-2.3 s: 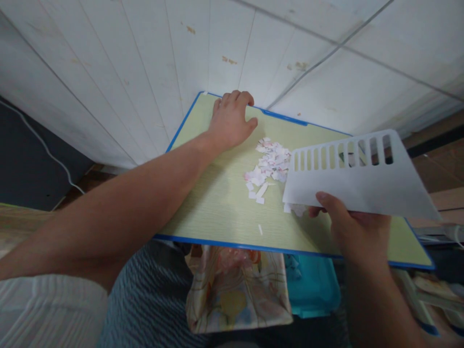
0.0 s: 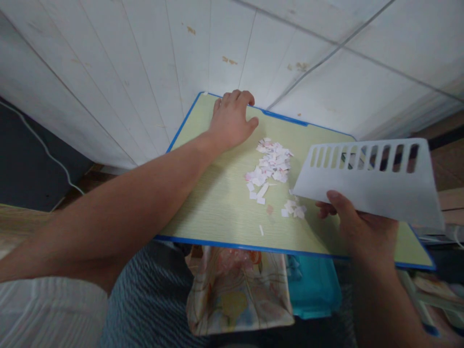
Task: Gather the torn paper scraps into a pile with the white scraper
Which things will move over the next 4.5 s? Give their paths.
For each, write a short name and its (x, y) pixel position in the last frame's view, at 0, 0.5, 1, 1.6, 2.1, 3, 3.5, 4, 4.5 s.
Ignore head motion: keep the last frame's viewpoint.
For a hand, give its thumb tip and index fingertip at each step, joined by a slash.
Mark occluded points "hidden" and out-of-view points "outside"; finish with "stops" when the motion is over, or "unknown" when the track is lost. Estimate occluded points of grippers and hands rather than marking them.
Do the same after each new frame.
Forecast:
white slotted plastic scraper: (371, 181) (371, 187) (361, 190) (348, 194) (351, 205) (372, 203) (384, 203) (331, 173) (337, 164)
small bunch of torn paper scraps: (294, 208) (294, 217) (290, 222) stops

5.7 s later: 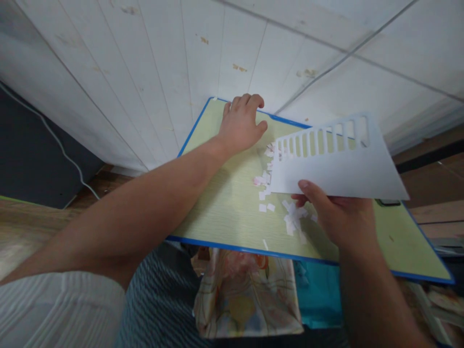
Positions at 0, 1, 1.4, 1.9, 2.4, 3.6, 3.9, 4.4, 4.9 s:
white slotted plastic scraper: (335, 162) (360, 177) (359, 185) (344, 170) (336, 195) (319, 154) (311, 149) (307, 161) (307, 178)
left hand: (260, 123)/(267, 112) (258, 123)/(265, 109) (258, 121)/(265, 107) (256, 121)/(264, 107) (257, 121)/(265, 107) (255, 120)/(263, 106) (255, 120)/(263, 107) (254, 120)/(260, 105) (241, 121)/(243, 106)
right hand: (299, 182)/(303, 197) (312, 192)/(318, 203) (318, 199)/(326, 211) (305, 186)/(309, 199) (297, 214)/(302, 228) (284, 175)/(287, 187) (281, 173)/(286, 186) (278, 186)/(283, 199) (284, 199)/(285, 212)

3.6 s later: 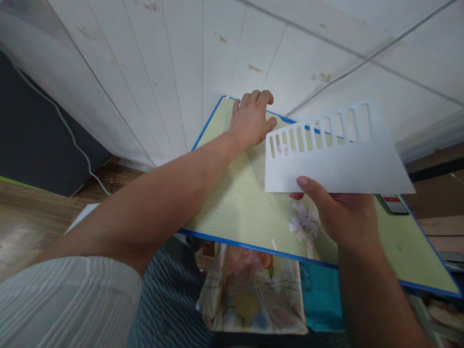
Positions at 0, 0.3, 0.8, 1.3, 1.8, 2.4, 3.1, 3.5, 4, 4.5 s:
white slotted plastic scraper: (334, 158) (326, 153) (321, 164) (319, 181) (338, 195) (323, 206) (320, 216) (335, 211) (324, 155) (325, 157)
left hand: (267, 120)/(275, 107) (267, 121)/(276, 108) (266, 120)/(273, 106) (252, 121)/(254, 106) (238, 148)/(233, 138) (237, 150)/(237, 141) (235, 121)/(235, 109) (228, 125)/(216, 111) (231, 123)/(215, 110) (232, 124)/(219, 108)
right hand: (296, 176)/(298, 189) (293, 174)/(297, 187) (289, 187)/(294, 200) (294, 200)/(293, 213) (312, 212)/(306, 216) (302, 224)/(296, 242) (302, 239)/(291, 249) (305, 230)/(299, 241) (298, 174)/(295, 185) (297, 174)/(302, 187)

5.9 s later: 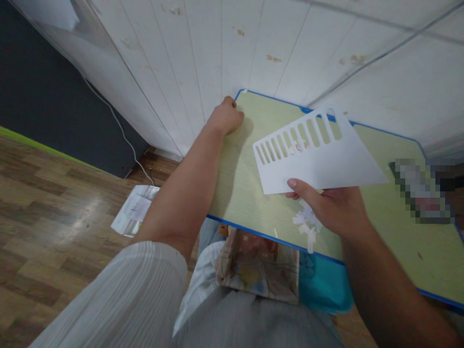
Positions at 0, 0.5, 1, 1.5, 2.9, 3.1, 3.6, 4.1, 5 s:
white slotted plastic scraper: (315, 157) (322, 161) (343, 183) (340, 197) (330, 197) (385, 185) (341, 167) (356, 160) (361, 175)
right hand: (288, 178)/(292, 192) (293, 187)/(299, 201) (303, 203)/(308, 219) (305, 218)/(308, 228) (304, 219)/(306, 228) (334, 198)/(345, 205) (307, 181)/(314, 184) (311, 175)/(317, 184) (319, 188)/(328, 188)

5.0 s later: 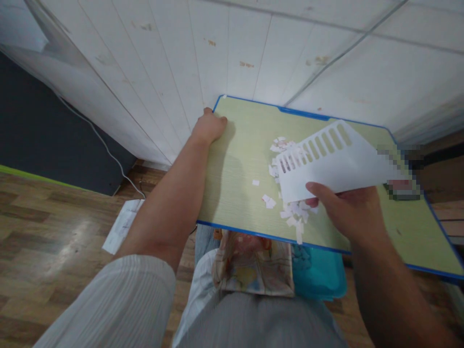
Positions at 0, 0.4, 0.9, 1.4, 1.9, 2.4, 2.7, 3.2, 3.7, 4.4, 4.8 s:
white slotted plastic scraper: (335, 164) (336, 169) (355, 181) (343, 184) (330, 193) (325, 193) (328, 184) (402, 159) (394, 184) (371, 184) (373, 173)
small bunch of torn paper scraps: (294, 211) (293, 212) (295, 213) (299, 236) (299, 236) (299, 236) (299, 236) (299, 236) (297, 212) (305, 211) (301, 213)
left hand: (226, 121)/(213, 112) (226, 119)/(212, 113) (227, 121)/(213, 112) (236, 115)/(212, 114) (222, 121)/(212, 115) (224, 120)/(211, 114) (228, 121)/(214, 112) (226, 121)/(214, 113) (234, 117)/(211, 111) (235, 116)/(210, 112) (225, 120)/(209, 114)
right hand: (301, 181)/(308, 180) (298, 186)/(303, 189) (316, 198)/(326, 205) (306, 203)/(312, 211) (300, 212)/(302, 222) (295, 217)/(295, 221) (294, 210)/(297, 224) (354, 174)/(380, 170) (348, 196)/(356, 207) (335, 193)/(339, 206) (331, 187)/(337, 197)

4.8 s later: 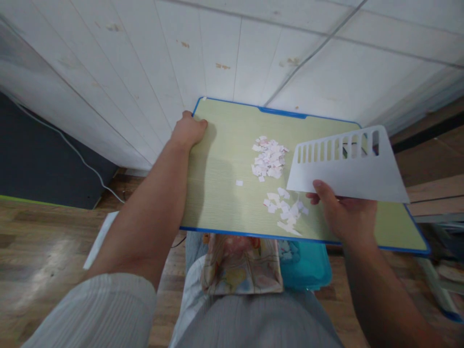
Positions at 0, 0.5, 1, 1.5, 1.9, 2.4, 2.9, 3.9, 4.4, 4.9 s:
white slotted plastic scraper: (347, 167) (329, 166) (304, 167) (305, 165) (315, 165) (349, 175) (338, 196) (337, 262) (368, 306) (393, 225)
small bunch of torn paper scraps: (286, 208) (286, 208) (286, 208) (280, 213) (282, 213) (289, 224) (296, 235) hidden hidden hidden
right hand: (311, 183)/(318, 192) (295, 181)/(303, 194) (276, 185)/(285, 196) (277, 183)/(286, 196) (286, 183)/(293, 195) (316, 197)/(324, 212) (315, 209)/(322, 225) (332, 253)/(316, 232) (357, 271)/(328, 261) (364, 244)/(351, 230)

